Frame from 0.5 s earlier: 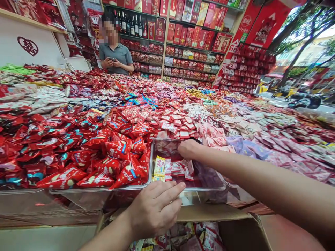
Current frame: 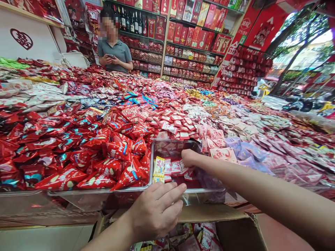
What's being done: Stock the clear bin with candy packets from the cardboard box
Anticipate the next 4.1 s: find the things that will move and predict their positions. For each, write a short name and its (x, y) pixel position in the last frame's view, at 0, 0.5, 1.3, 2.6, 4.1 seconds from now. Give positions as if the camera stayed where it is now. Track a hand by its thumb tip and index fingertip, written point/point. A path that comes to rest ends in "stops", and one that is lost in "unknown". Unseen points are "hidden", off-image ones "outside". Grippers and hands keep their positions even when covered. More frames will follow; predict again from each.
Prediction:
pink and red candy packet: hidden hidden (185, 161) (184, 174) (184, 174)
left hand: (177, 212)/(183, 205) (177, 211)/(183, 205) (177, 193)/(186, 172) (195, 151)/(192, 150) (170, 240)/(174, 240)

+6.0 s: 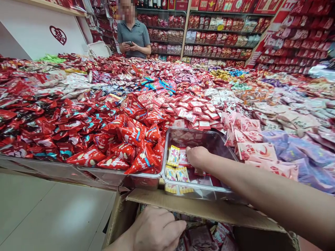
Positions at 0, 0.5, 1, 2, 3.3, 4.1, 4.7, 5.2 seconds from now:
yellow candy packet: (173, 156) (173, 156) (174, 156) (211, 162) (198, 177) (198, 184) (193, 175) (193, 175)
yellow candy packet: hidden hidden hidden (174, 157) (174, 157) (174, 157) (173, 157) (175, 149)
left hand: (178, 229)/(185, 228) (178, 230)/(185, 227) (178, 231)/(186, 227) (171, 224)/(175, 203) (154, 202)/(163, 199) stops
right hand: (193, 168)/(189, 155) (202, 174)/(190, 154) (178, 159)/(183, 152) (220, 164)/(224, 167) (200, 173)/(197, 173) (207, 201)/(209, 194) (180, 168)/(178, 158) (178, 143)/(179, 144)

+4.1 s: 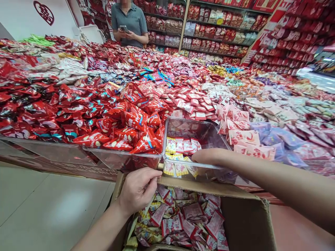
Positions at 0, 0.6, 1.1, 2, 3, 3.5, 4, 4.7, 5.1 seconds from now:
yellow candy packet: (192, 167) (189, 160) stops
yellow candy packet: (171, 145) (169, 145) (172, 137) (199, 151) (199, 161) stops
left hand: (155, 178)/(163, 175) (153, 179)/(161, 175) (154, 177)/(162, 174) (195, 163)/(186, 128) (124, 191)/(132, 186) (124, 192)/(132, 188) (125, 192)/(132, 186) stops
right hand: (199, 180)/(201, 175) (176, 154)/(174, 146) (175, 131)/(176, 133) (202, 137)/(199, 141) (198, 159)/(195, 155) (175, 155)/(173, 154) (171, 163)/(168, 158) (181, 167)/(181, 168) (180, 163)/(183, 165)

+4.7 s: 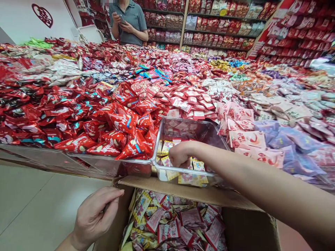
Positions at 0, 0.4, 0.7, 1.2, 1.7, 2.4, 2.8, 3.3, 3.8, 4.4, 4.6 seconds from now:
yellow candy packet: (167, 147) (167, 147) (167, 147) (165, 142) (175, 151) (176, 166) (177, 164) (181, 165) stops
yellow candy packet: hidden hidden hidden hidden hidden hidden hidden hidden hidden (167, 156) (166, 138)
right hand: (177, 172)/(178, 172) (176, 167)/(179, 169) (171, 143)/(171, 142) (168, 141)/(168, 141) (177, 145)/(176, 144) (176, 170)/(175, 169) (174, 162)/(175, 159) (169, 164)/(168, 162) unknown

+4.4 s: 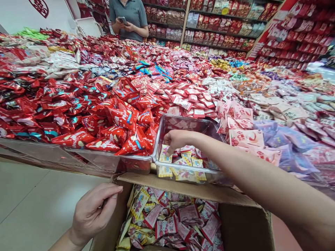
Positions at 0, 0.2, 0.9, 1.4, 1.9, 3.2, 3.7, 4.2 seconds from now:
yellow candy packet: (166, 153) (166, 135) (177, 169) (179, 161) (181, 158) hidden hidden hidden
left hand: (114, 196)/(121, 191) (114, 195)/(121, 191) (113, 196)/(120, 192) (113, 196)/(121, 192) (114, 195)/(121, 192) (195, 136)/(205, 131) (182, 136)/(194, 131) (175, 127)/(189, 120)
right hand: (169, 155)/(168, 148) (171, 143)/(164, 137) (188, 179)/(175, 169) (185, 162)/(173, 162) (186, 163)/(180, 159) unknown

